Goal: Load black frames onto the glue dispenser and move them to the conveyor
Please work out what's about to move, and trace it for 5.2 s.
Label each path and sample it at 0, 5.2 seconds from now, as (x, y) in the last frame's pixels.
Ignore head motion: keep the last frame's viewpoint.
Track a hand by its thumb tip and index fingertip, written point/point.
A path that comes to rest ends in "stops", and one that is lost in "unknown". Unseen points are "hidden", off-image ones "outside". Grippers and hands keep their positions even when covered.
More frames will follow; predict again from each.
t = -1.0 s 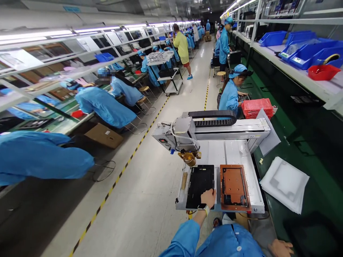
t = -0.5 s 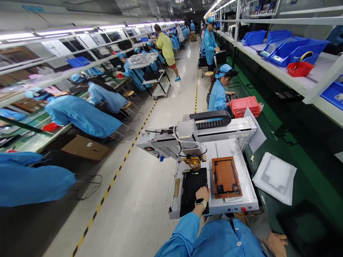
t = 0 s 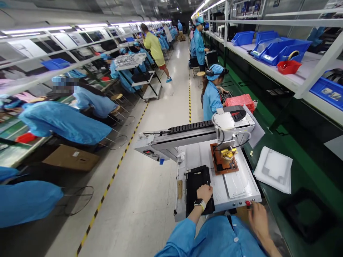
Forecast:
black plastic frame: (199, 190) (286, 198)
left hand: (210, 187)/(208, 191) (182, 194)/(182, 201)
right hand: (252, 210)/(250, 203) (271, 216)/(268, 213)

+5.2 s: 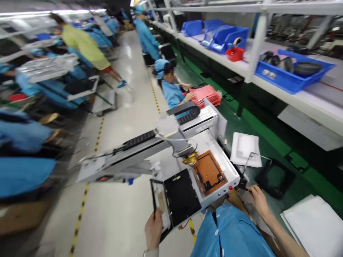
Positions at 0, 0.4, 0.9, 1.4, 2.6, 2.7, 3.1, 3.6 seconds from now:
black plastic frame: (160, 207) (151, 201) (159, 197) (167, 194) (184, 191) stops
left hand: (159, 208)/(162, 214) (150, 209)/(157, 211) unknown
right hand: (248, 191)/(246, 189) (194, 212)/(192, 211) (190, 213)/(185, 212) (191, 220)/(184, 209) (254, 162)/(255, 159) (254, 159)/(257, 157) (251, 155)/(252, 156) (247, 157)/(252, 157)

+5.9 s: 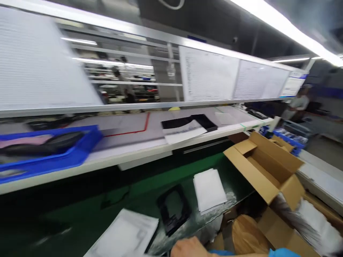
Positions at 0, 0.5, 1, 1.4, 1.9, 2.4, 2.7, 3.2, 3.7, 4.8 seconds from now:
black plastic frame: hidden hidden outside outside (161, 243) (165, 233) (173, 206) (172, 203) (170, 203) (170, 203)
white foam sleeve: hidden outside (161, 221) (206, 186) (218, 186) (213, 184) stops
right hand: outside outside (185, 204)/(188, 203) (214, 183)/(218, 182) (222, 188)/(231, 186) (178, 219)/(179, 221) (183, 201)/(183, 205) (180, 200)/(183, 197) outside outside

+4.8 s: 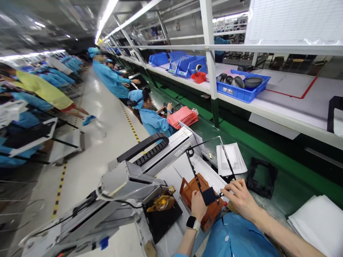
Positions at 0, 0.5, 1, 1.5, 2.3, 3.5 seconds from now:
black plastic frame: (210, 170) (202, 177) (229, 160) (245, 151) (287, 178) hidden
right hand: (228, 193)/(222, 190) (232, 211)/(221, 204) (246, 188)/(238, 185) (257, 179)/(249, 175) (281, 184)/(279, 184) (256, 188)/(255, 188)

